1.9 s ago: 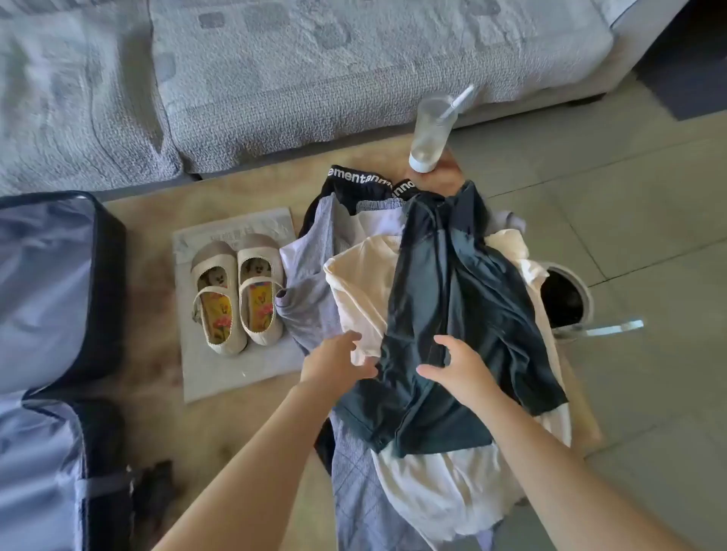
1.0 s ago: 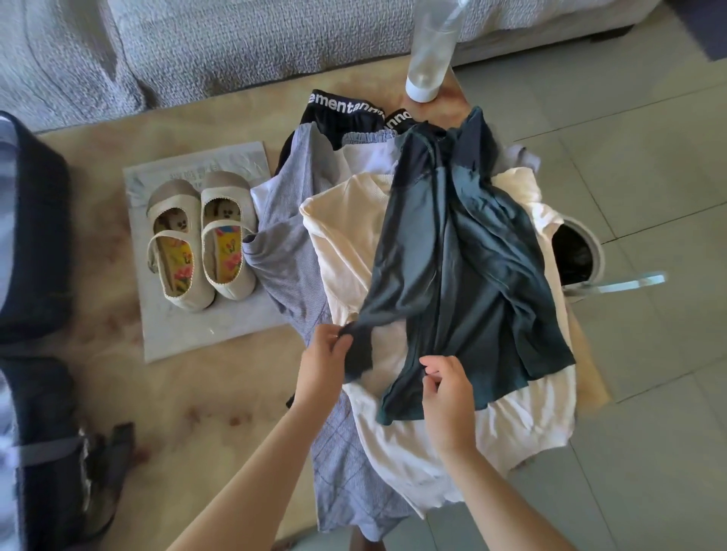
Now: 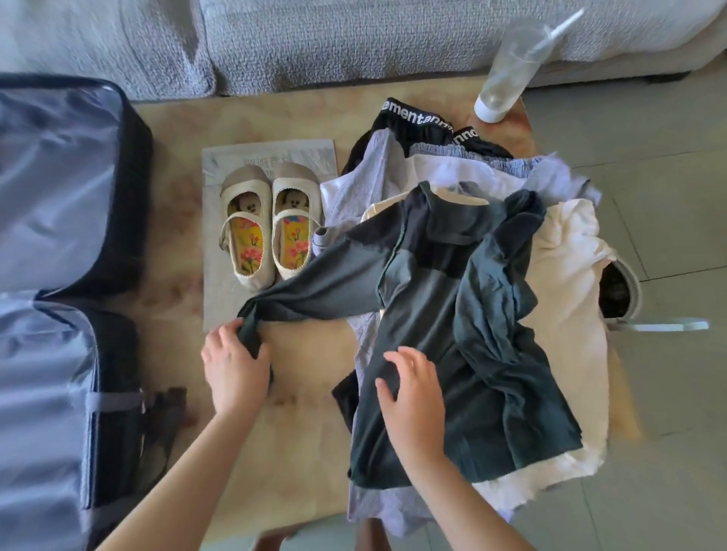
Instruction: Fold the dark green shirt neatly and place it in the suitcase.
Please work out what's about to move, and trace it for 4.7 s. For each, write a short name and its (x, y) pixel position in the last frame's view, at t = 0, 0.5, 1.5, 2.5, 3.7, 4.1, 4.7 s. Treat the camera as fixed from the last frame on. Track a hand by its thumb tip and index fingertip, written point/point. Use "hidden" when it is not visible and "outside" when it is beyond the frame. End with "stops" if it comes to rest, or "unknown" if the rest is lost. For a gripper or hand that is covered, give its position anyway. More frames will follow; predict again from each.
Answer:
dark green long-sleeved shirt: (454, 335) (452, 333) (349, 364) (341, 363) (339, 336) (339, 336) (312, 347)
left hand: (263, 344)/(242, 325) (348, 290)/(323, 302) (173, 368)/(177, 347) (194, 287)/(203, 300) (310, 420)/(277, 401) (317, 436)/(315, 448) (216, 463)/(205, 473)
right hand: (379, 380)/(385, 357) (400, 369)/(398, 358) (272, 423)/(263, 400) (442, 274)/(445, 275) (381, 364)/(430, 321) (387, 406)/(433, 358) (383, 441)/(391, 452)

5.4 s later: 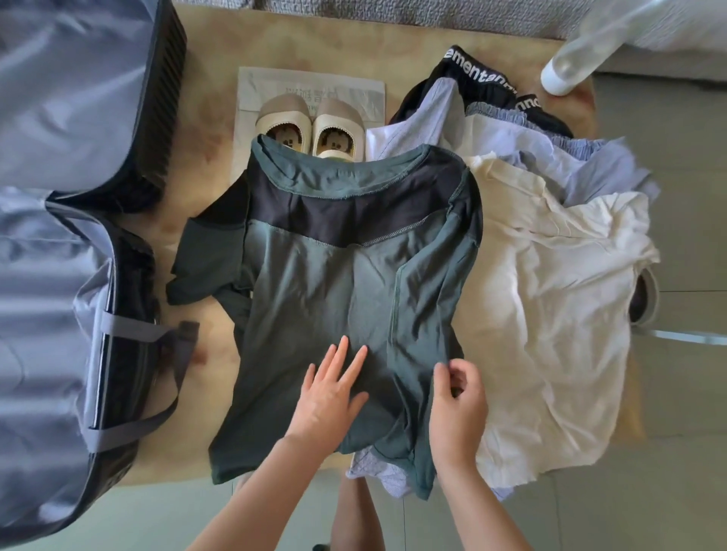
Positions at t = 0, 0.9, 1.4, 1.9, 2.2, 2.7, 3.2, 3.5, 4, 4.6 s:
dark green long-sleeved shirt: (341, 301) (354, 300) (358, 301) (360, 298) (360, 296) (363, 302) (364, 300) (369, 299) (367, 321) (371, 315)
left hand: (367, 388)/(361, 336) (427, 345)/(427, 304) (477, 379)/(471, 330) (478, 386)/(461, 327) (423, 405)/(441, 354) (406, 441)/(423, 384) (272, 459)/(222, 420) (258, 452)/(236, 444) (232, 494)/(220, 487) (273, 403)/(279, 353)
right hand: (440, 363)/(443, 364) (520, 270)/(543, 259) (493, 205)/(495, 208) (506, 226)/(517, 213) (466, 407)/(489, 412) (508, 470)/(505, 445) (382, 477)/(385, 443) (400, 458)/(396, 441) (409, 502)/(405, 501) (336, 433)/(325, 389)

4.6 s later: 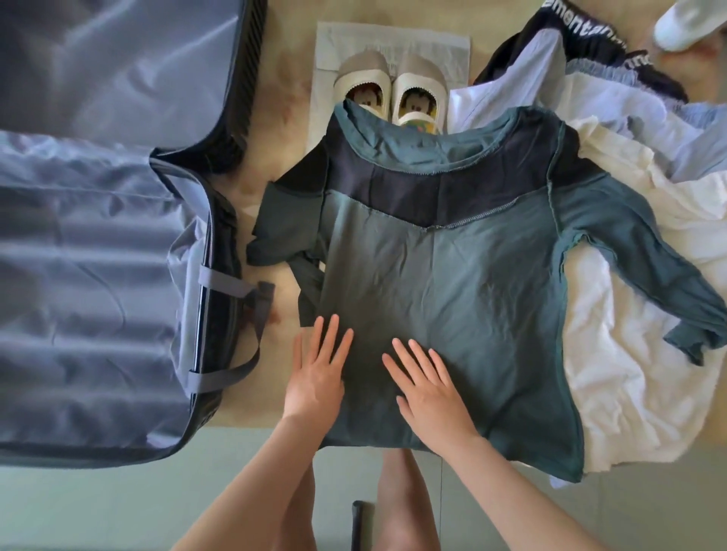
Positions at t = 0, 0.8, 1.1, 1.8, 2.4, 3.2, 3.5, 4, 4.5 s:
dark green long-sleeved shirt: (443, 290) (430, 281) (426, 280) (432, 280) (437, 288) (437, 277) (437, 267) (438, 277) (437, 277)
left hand: (343, 367)/(351, 319) (285, 259)/(282, 249) (317, 254)/(300, 245) (363, 188)/(344, 156) (327, 213)/(328, 165) (317, 189)/(316, 187) (314, 142)/(305, 140) (320, 151)/(307, 134) (334, 229)/(326, 217)
right hand: (400, 401)/(391, 359) (348, 297)/(345, 263) (352, 257)/(350, 259) (482, 257)/(502, 246) (458, 252)/(464, 248) (466, 257)/(466, 259) (513, 195)/(504, 199) (503, 184)/(517, 180) (522, 179)/(530, 191)

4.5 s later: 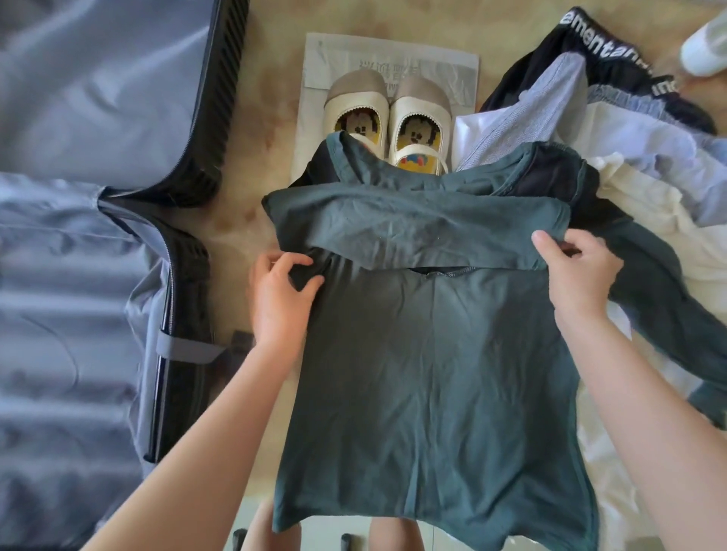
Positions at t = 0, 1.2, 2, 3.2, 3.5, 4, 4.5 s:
dark green long-sleeved shirt: (437, 335) (438, 341) (436, 335) (420, 324) (464, 333) (433, 324) (482, 343)
left hand: (321, 275)/(312, 261) (266, 212)/(265, 225) (300, 205)/(293, 176) (571, 285)/(575, 248) (613, 311)/(618, 301) (575, 332)/(595, 326) (553, 328)/(536, 315)
right hand: (538, 228)/(544, 238) (542, 232)/(547, 237) (515, 255)/(548, 230) (718, 395)/(721, 412) outside (655, 381)/(659, 395) (591, 379)/(573, 345)

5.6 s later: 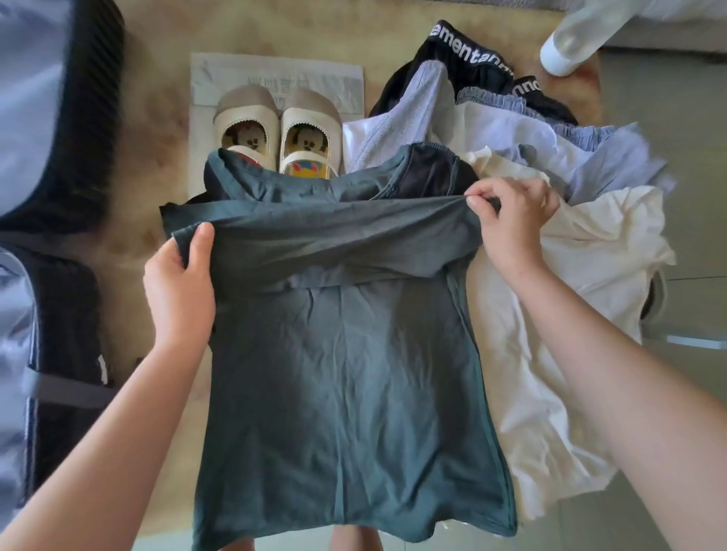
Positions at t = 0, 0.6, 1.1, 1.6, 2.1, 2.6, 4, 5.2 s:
left hand: (200, 221)/(207, 261) (189, 218)/(184, 218) (188, 211)/(186, 217) (209, 209)/(198, 215) (186, 199)/(188, 216) (192, 218)/(188, 213) (199, 242)/(199, 243) (193, 237)/(148, 247)
right hand: (475, 195)/(471, 193) (440, 253)/(457, 244) (472, 269)/(470, 268) (475, 274)/(468, 243) (410, 261)/(434, 196) (413, 254)/(413, 199) (367, 276)/(372, 260) (290, 309)/(300, 256)

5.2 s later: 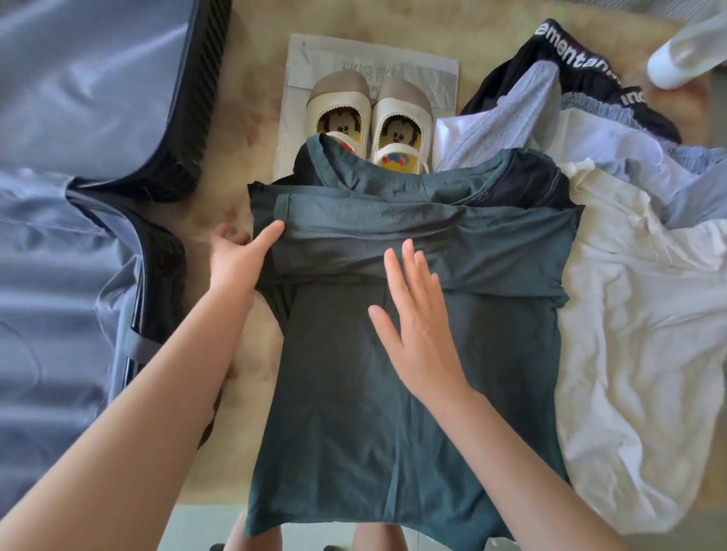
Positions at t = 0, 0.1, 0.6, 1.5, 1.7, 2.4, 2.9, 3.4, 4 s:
dark green long-sleeved shirt: (418, 339) (418, 339) (415, 340) (438, 346) (450, 346) (486, 346) (488, 347) (499, 340) (490, 337)
left hand: (281, 219)/(231, 224) (288, 217)/(246, 228) (272, 219)/(262, 207) (316, 178)/(342, 169) (377, 223)/(392, 184) (496, 293)/(506, 229) (466, 188)/(458, 140) (483, 164)/(493, 150) (503, 176)/(484, 142)
right hand: (376, 303)/(392, 251) (354, 314)/(369, 262) (294, 294)/(302, 233) (364, 252)/(377, 222) (423, 251)/(438, 214) (593, 261)/(607, 234) (548, 257)/(584, 230) (570, 249)/(637, 216) (560, 249)/(610, 223)

